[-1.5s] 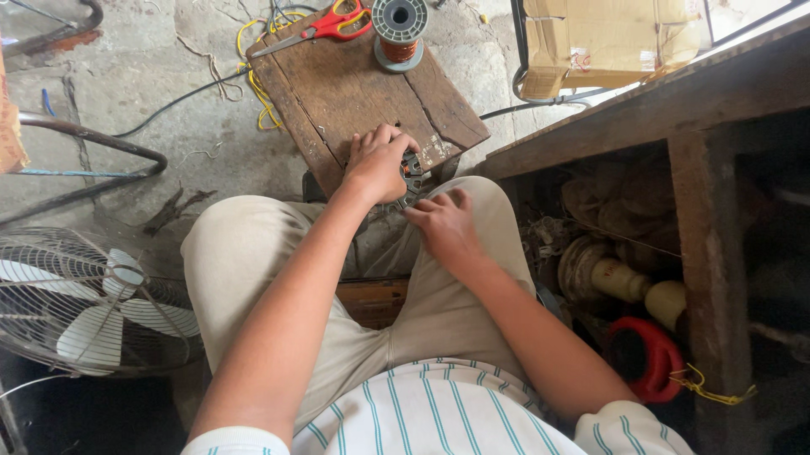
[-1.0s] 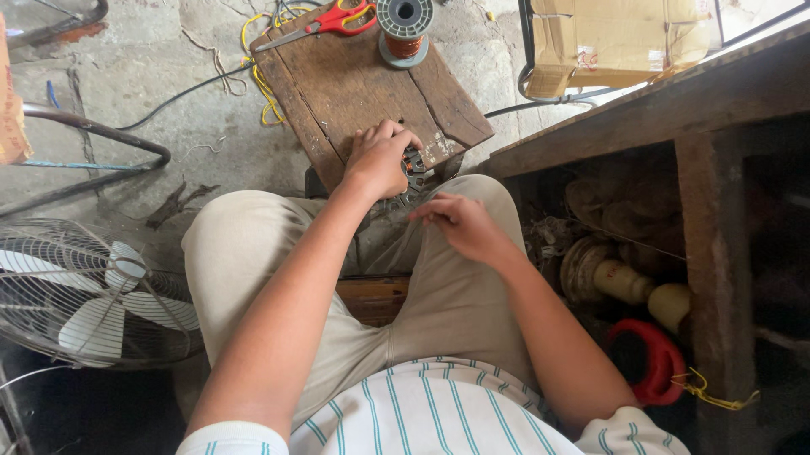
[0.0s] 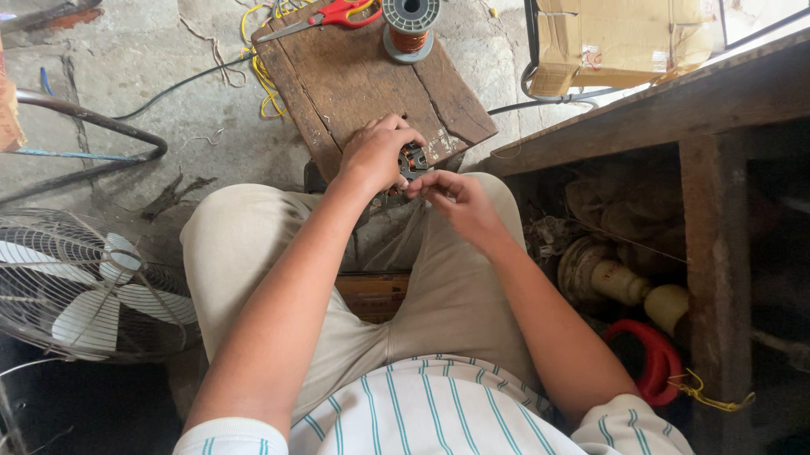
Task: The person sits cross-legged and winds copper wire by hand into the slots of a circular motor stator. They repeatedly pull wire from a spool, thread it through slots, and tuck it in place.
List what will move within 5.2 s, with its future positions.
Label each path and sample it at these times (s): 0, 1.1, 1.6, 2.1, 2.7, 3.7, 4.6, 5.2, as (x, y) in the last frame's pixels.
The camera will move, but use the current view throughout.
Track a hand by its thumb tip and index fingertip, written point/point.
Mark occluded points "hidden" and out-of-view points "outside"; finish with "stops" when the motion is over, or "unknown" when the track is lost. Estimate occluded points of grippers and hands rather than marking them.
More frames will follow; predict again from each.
circular slotted motor stator: (399, 168) (405, 166) (406, 180) (411, 181) (411, 178) stops
thin copper wire strand: (408, 188) (407, 173) (424, 173) (445, 190) (443, 185) (431, 191) (417, 202) (418, 180)
left hand: (402, 187)/(420, 144) (406, 194)/(424, 145) (409, 197)/(427, 151) (413, 200)/(430, 153) (416, 198)/(430, 152) (408, 191)/(429, 144) (401, 183)/(425, 146) (422, 182)/(430, 143)
right hand: (426, 193)/(414, 191) (427, 182)/(418, 175) (438, 186)/(428, 176) (450, 201)/(453, 199) (446, 194)/(452, 188) (431, 200)/(436, 197) (424, 209)/(415, 206) (430, 177)/(416, 182)

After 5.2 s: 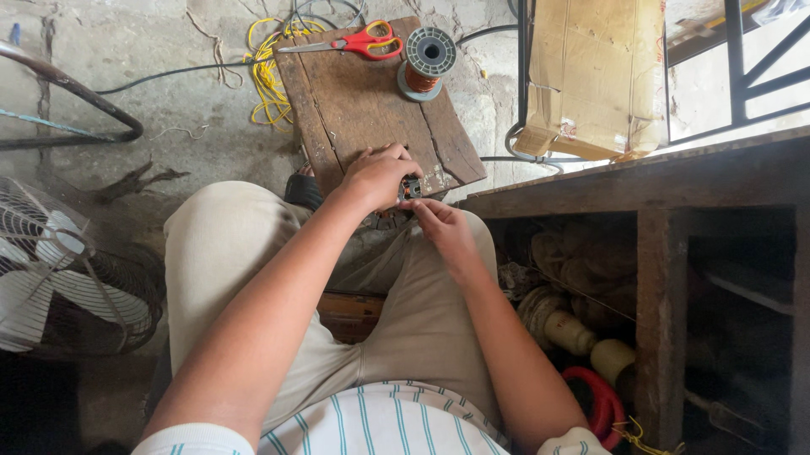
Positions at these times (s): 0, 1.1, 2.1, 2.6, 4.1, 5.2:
thin copper wire strand: (405, 205) (413, 225) (389, 231) (396, 239) (395, 210) (429, 201)
right hand: (417, 204)/(402, 207) (421, 233)/(420, 225) (405, 247)/(388, 233) (409, 249)/(394, 242) (406, 218)/(394, 213) (436, 209)/(438, 202)

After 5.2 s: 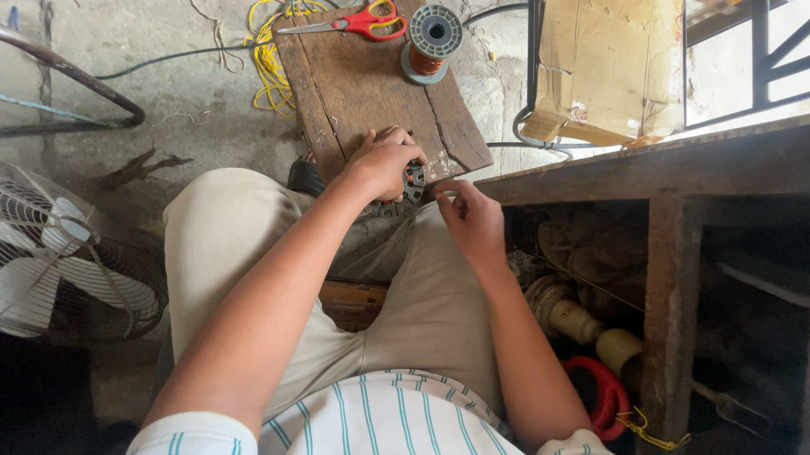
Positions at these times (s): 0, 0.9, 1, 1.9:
thin copper wire strand: (433, 191) (412, 203) (418, 204) (383, 229)
right hand: (440, 198)/(442, 191) (425, 220)/(417, 206) (426, 217)/(419, 205) (411, 253)/(383, 227)

